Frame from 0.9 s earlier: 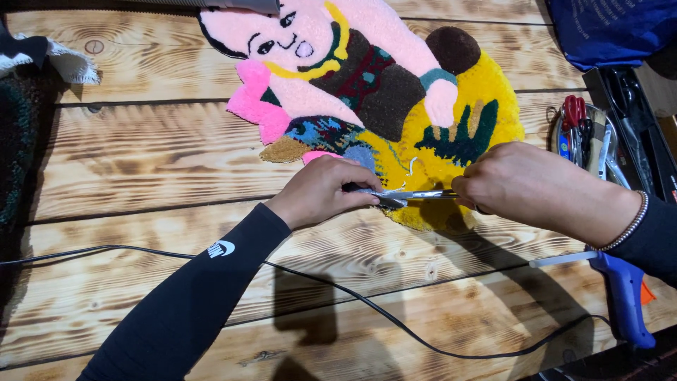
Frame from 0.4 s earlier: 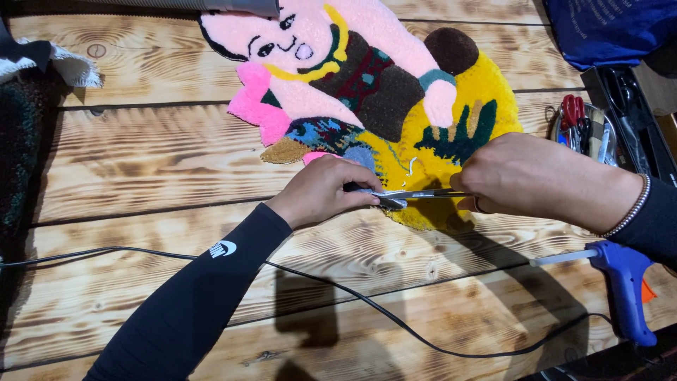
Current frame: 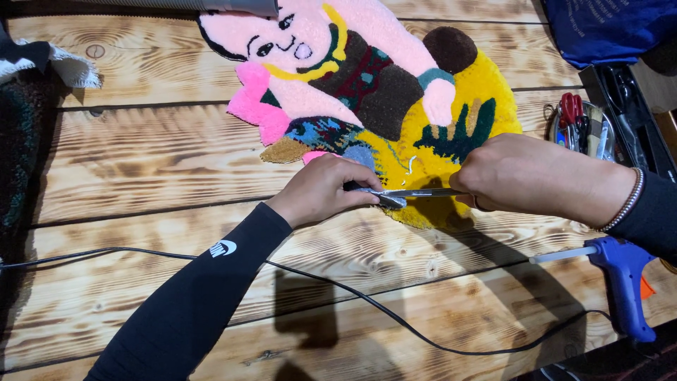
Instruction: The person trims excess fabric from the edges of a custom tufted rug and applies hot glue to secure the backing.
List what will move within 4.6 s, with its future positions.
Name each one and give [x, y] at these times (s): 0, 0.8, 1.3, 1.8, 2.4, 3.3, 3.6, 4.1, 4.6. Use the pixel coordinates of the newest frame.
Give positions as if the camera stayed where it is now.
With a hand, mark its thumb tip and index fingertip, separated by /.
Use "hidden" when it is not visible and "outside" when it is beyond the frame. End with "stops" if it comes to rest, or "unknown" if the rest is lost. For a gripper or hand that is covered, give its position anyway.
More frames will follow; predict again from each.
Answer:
tufted rug with child figure: [376, 101] [376, 98] [377, 100] [377, 99] [380, 98] [391, 101] [399, 102] [392, 139] [391, 137]
metal scissors: [423, 193] [423, 193] [424, 196] [422, 191] [420, 164] [465, 172] [467, 166] [477, 168] [455, 206]
left hand: [376, 205]/[376, 191] [376, 204]/[377, 191] [377, 202]/[378, 191] [378, 200]/[377, 187] [376, 210]/[378, 192] [380, 199]/[388, 183] [382, 195]/[398, 181] [414, 230]/[419, 221] [428, 235]/[428, 204]
right hand: [477, 197]/[467, 192] [478, 200]/[467, 192] [483, 209]/[476, 197] [471, 206]/[471, 194] [419, 195]/[412, 176] [449, 218]/[456, 209] [460, 206]/[469, 180] [475, 204]/[477, 176] [443, 231]/[450, 214]

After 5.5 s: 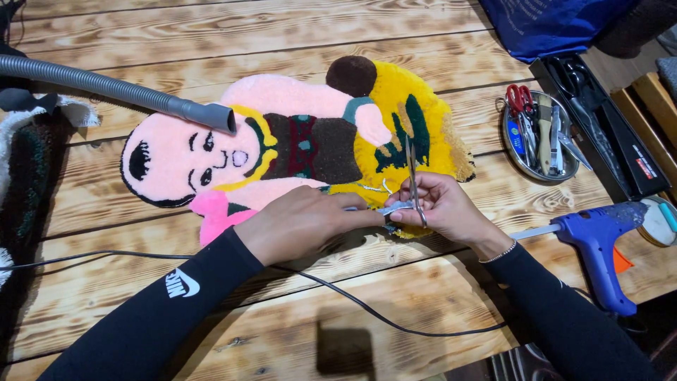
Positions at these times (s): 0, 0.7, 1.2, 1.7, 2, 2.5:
tufted rug with child figure: [309, 151] [293, 157] [280, 166] stops
metal scissors: [414, 180] [439, 227] [422, 258] [414, 256] [414, 254] [417, 249]
left hand: [344, 233]/[379, 220] [324, 239]/[373, 236] [322, 245]/[369, 246] [319, 246]/[362, 246] [322, 246]/[361, 246] [317, 246]/[359, 249]
right hand: [399, 215]/[400, 195] [451, 267]/[452, 248] [457, 285]/[453, 255] [472, 283]/[448, 249] [479, 274]/[450, 244] [474, 262]/[451, 236]

